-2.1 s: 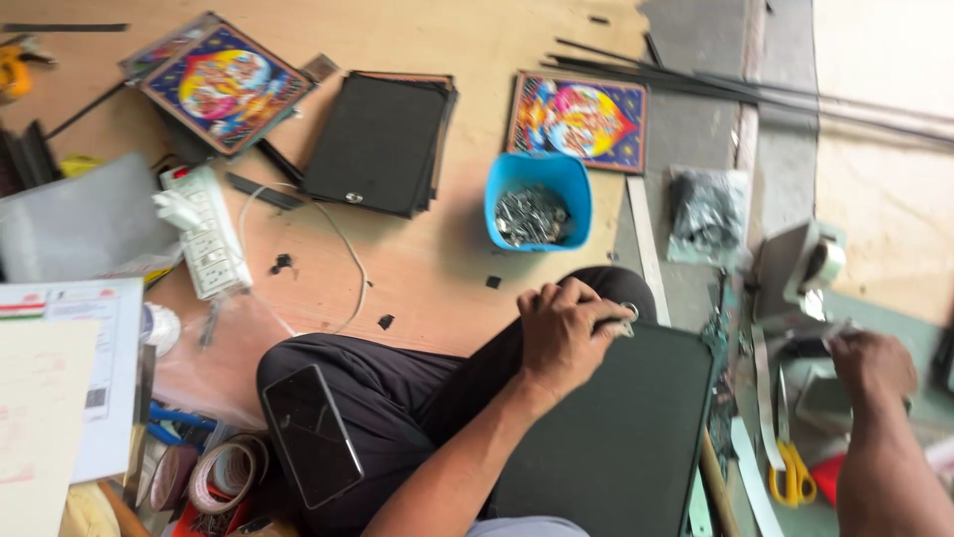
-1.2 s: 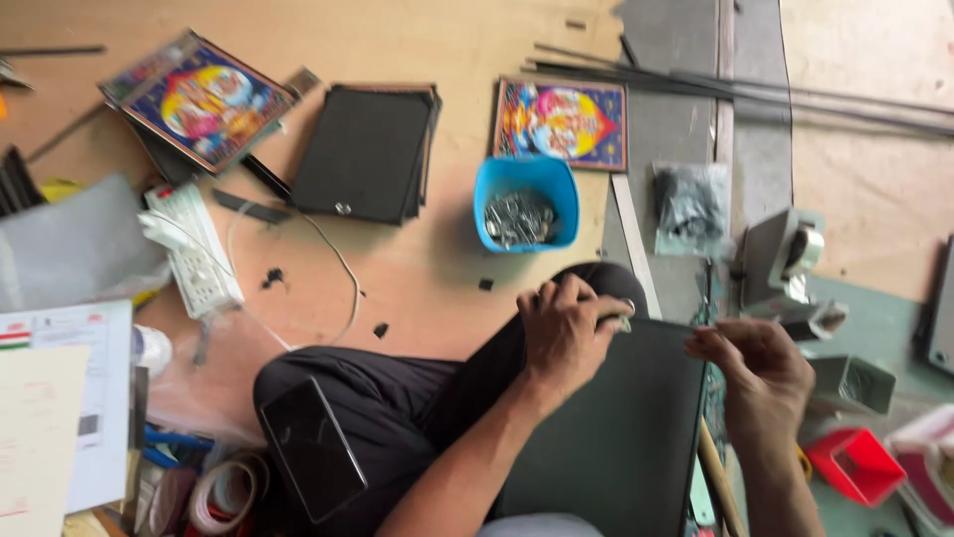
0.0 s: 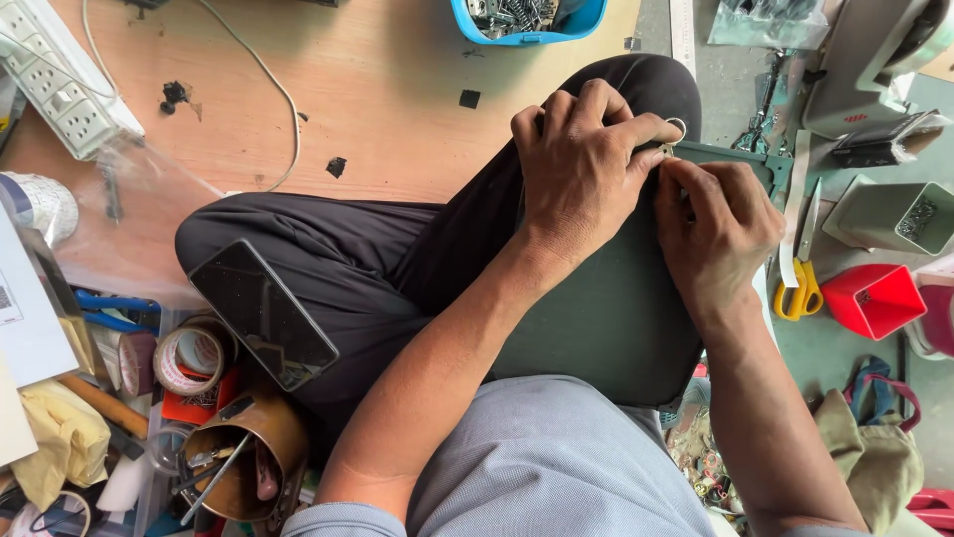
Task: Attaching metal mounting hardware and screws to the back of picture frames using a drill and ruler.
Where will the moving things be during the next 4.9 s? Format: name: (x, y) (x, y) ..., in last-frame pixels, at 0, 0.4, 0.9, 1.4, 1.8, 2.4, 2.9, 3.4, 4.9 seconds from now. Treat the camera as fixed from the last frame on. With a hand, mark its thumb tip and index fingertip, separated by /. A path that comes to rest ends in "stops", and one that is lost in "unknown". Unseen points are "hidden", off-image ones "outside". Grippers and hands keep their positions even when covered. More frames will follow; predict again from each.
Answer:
metal ring hanger: (672, 139) (665, 141) (671, 150) (667, 149) (662, 148) (665, 152) (666, 151) (661, 156) (655, 152)
wooden-handled hammer: hidden hidden hidden hidden (846, 249) (922, 211) (746, 341) stops
cordless drill: (708, 395) (708, 395) (708, 395) (708, 395) (708, 395) (708, 395) (723, 397) (780, 368) hidden
left hand: (661, 154)/(671, 131) (658, 155)/(666, 133) (658, 162)/(670, 138) (655, 162)/(667, 141) (650, 159)/(663, 138) (649, 163)/(666, 143) (652, 165)/(665, 142) (651, 172)/(662, 147) (645, 155)/(651, 142)
right hand: (671, 172)/(673, 167) (664, 178)/(668, 172) (718, 185)/(723, 172) (722, 306)/(728, 292) (819, 282)/(845, 249) (839, 291)/(860, 268) (701, 435)/(697, 384) (759, 386)/(796, 354) unknown

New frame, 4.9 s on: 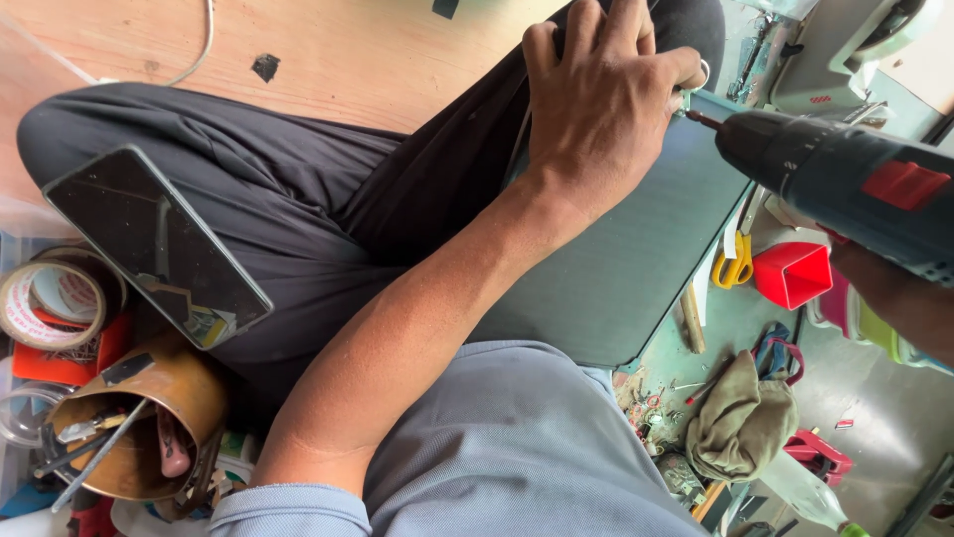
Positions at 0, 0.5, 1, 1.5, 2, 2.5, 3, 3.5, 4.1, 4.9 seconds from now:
black-backed picture frame: (611, 239) (606, 241) (609, 236) (633, 227) (646, 224) (642, 218) (645, 217) (641, 218) (649, 220) (640, 198)
metal ring hanger: (690, 88) (686, 89) (687, 83) (700, 81) (700, 80) (698, 75) (701, 80) (698, 81) (717, 77) (700, 95)
cordless drill: hidden hidden hidden (678, 358) (701, 347) stops
left hand: (677, 91)/(690, 75) (669, 82)/(679, 76) (673, 77)/(686, 72) (694, 96)/(721, 68) (706, 99)/(735, 68) (699, 102)/(718, 50) (689, 128)/(717, 62) (686, 130)/(708, 67) (699, 118)/(729, 52) (821, 192)/(801, 106)

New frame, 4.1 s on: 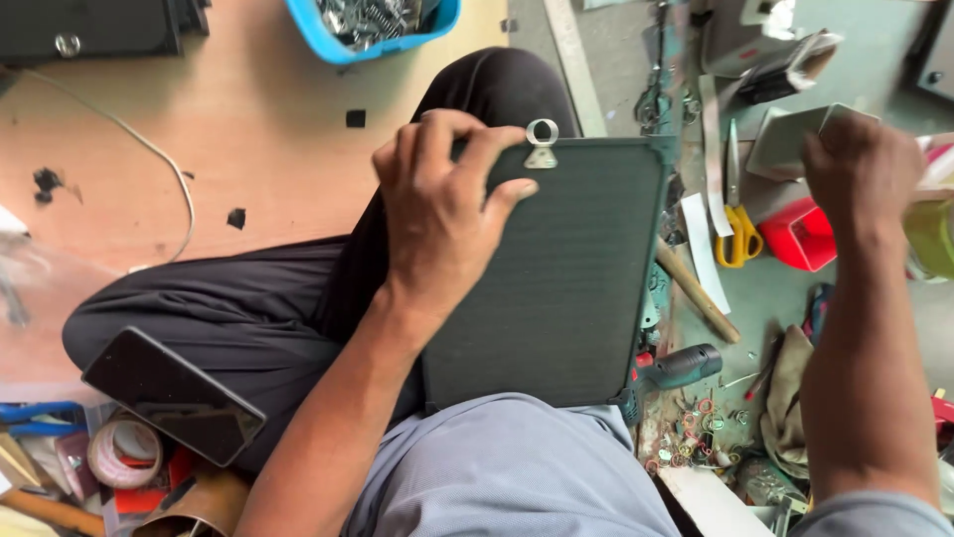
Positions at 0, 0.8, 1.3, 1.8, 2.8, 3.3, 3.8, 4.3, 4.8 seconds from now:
black-backed picture frame: (540, 276) (525, 259) (525, 259) (525, 259) (525, 259) (525, 259) (525, 259) (543, 239) (539, 238)
metal ring hanger: (541, 145) (532, 164) (532, 164) (532, 164) (532, 164) (538, 141) (543, 116) (549, 91) (543, 81)
left hand: (530, 188)/(517, 137) (539, 285)/(525, 204) (367, 427)/(392, 372) (357, 298)/(358, 302) (379, 217)/(369, 212) (358, 185)/(346, 170) (400, 169)/(355, 135) (554, 150)/(530, 74) (548, 137)/(545, 63)
right hand: (818, 146)/(831, 150) (600, 140)/(601, 94) (628, 161)/(641, 124) outside unknown

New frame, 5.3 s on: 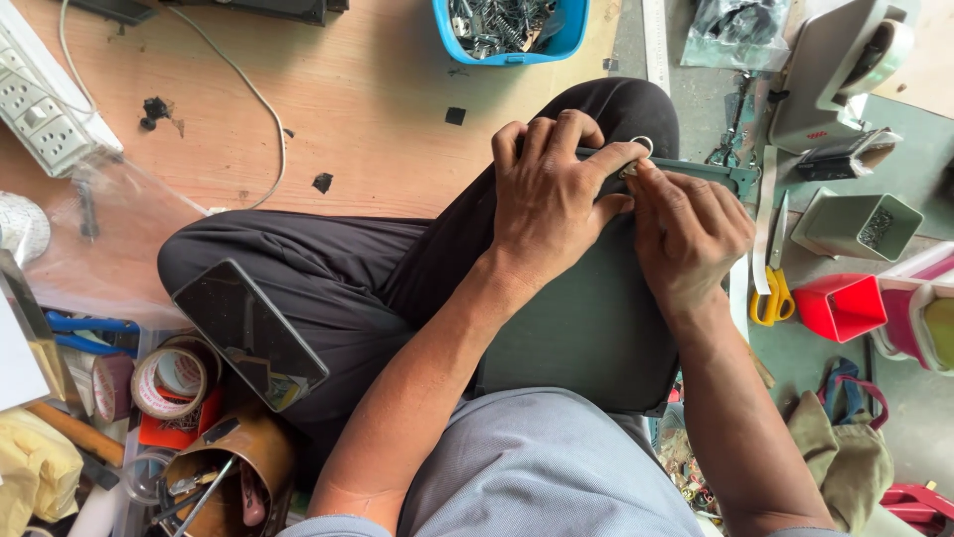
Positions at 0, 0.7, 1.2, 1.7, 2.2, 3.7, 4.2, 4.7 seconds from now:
black-backed picture frame: (599, 295) (620, 284) (610, 297) (607, 297) (600, 296) (592, 307) (599, 303) (629, 279)
wooden-handled hammer: hidden hidden (720, 306) (771, 252) (700, 215) hidden hidden hidden
left hand: (629, 203)/(644, 146) (641, 180)/(632, 175) (639, 184)/(632, 178) (636, 186)/(629, 178) (627, 183)/(625, 169) (623, 199)/(628, 124) (626, 217)/(637, 140) (633, 199)/(614, 113)
right hand: (634, 176)/(644, 166) (783, 213)/(789, 194) (715, 324)/(726, 299) (755, 266)/(769, 225) (723, 257)/(733, 218) (634, 177)/(643, 175) (676, 40)/(692, 19) (886, 178)/outside

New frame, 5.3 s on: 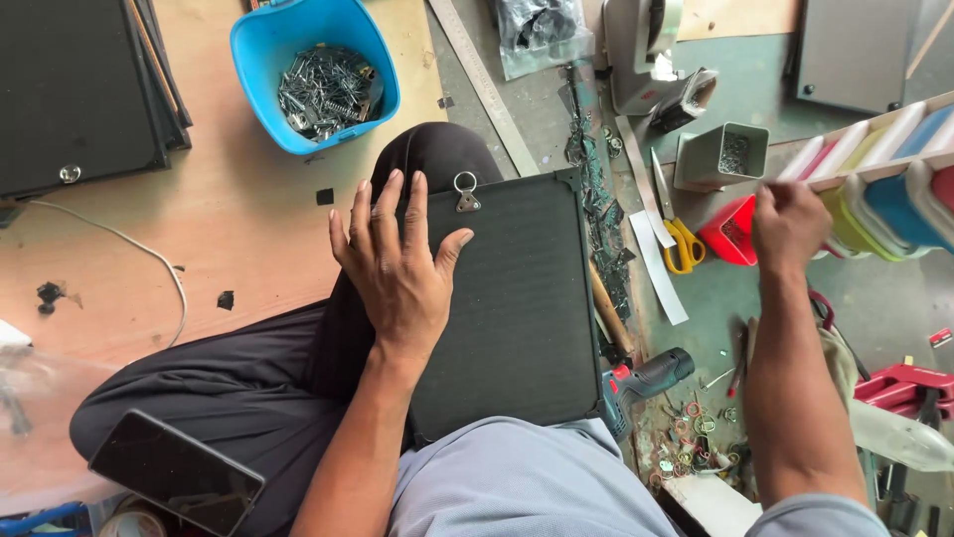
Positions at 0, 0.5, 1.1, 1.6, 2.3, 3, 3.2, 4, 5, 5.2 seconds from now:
black-backed picture frame: (499, 306) (488, 314) (486, 327) (471, 324) (475, 324) (477, 329) (480, 327) (490, 321) stops
wooden-handled hammer: (607, 309) (607, 309) hidden hidden hidden hidden hidden hidden (610, 231) (652, 268)
left hand: (471, 233)/(418, 181) (471, 239)/(415, 183) (473, 250)/(437, 192) (472, 244)/(440, 201) (473, 248)/(440, 202) (477, 260)/(443, 198) stops
right hand: (765, 190)/(767, 188) (701, 103)/(713, 97) (733, 84)/(739, 90) (576, 206)/(576, 200) (480, 223)/(474, 207) (473, 221)/(466, 211) (474, 220)/(468, 213) (476, 222)/(479, 209) (640, 286)/(635, 254) (603, 285)/(596, 254)

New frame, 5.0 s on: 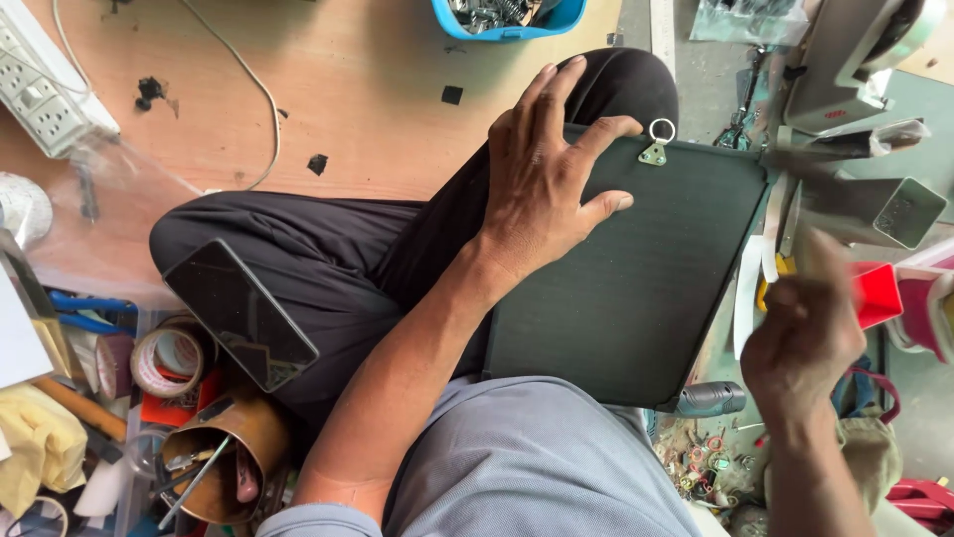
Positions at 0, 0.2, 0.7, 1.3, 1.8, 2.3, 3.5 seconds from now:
black-backed picture frame: (623, 272) (624, 272) (611, 283) (614, 280) (620, 280) (610, 284) (604, 298)
wooden-handled hammer: (817, 221) (861, 274) (763, 277) (723, 358) stops
cordless drill: (705, 400) (705, 400) (705, 400) (702, 408) (912, 329) (748, 261) (745, 250)
left hand: (628, 200)/(634, 128) (625, 200)/(632, 128) (619, 199)/(652, 126) (633, 194)/(664, 133) (630, 182)/(662, 137) (633, 175)/(659, 148) (629, 163)/(668, 125)
right hand: (801, 293)/(813, 258) (760, 278)/(765, 242) (745, 281)/(762, 266) (668, 419)/(675, 389) (878, 339)/(894, 330) (813, 290)/(815, 284) (841, 279)/(844, 228)

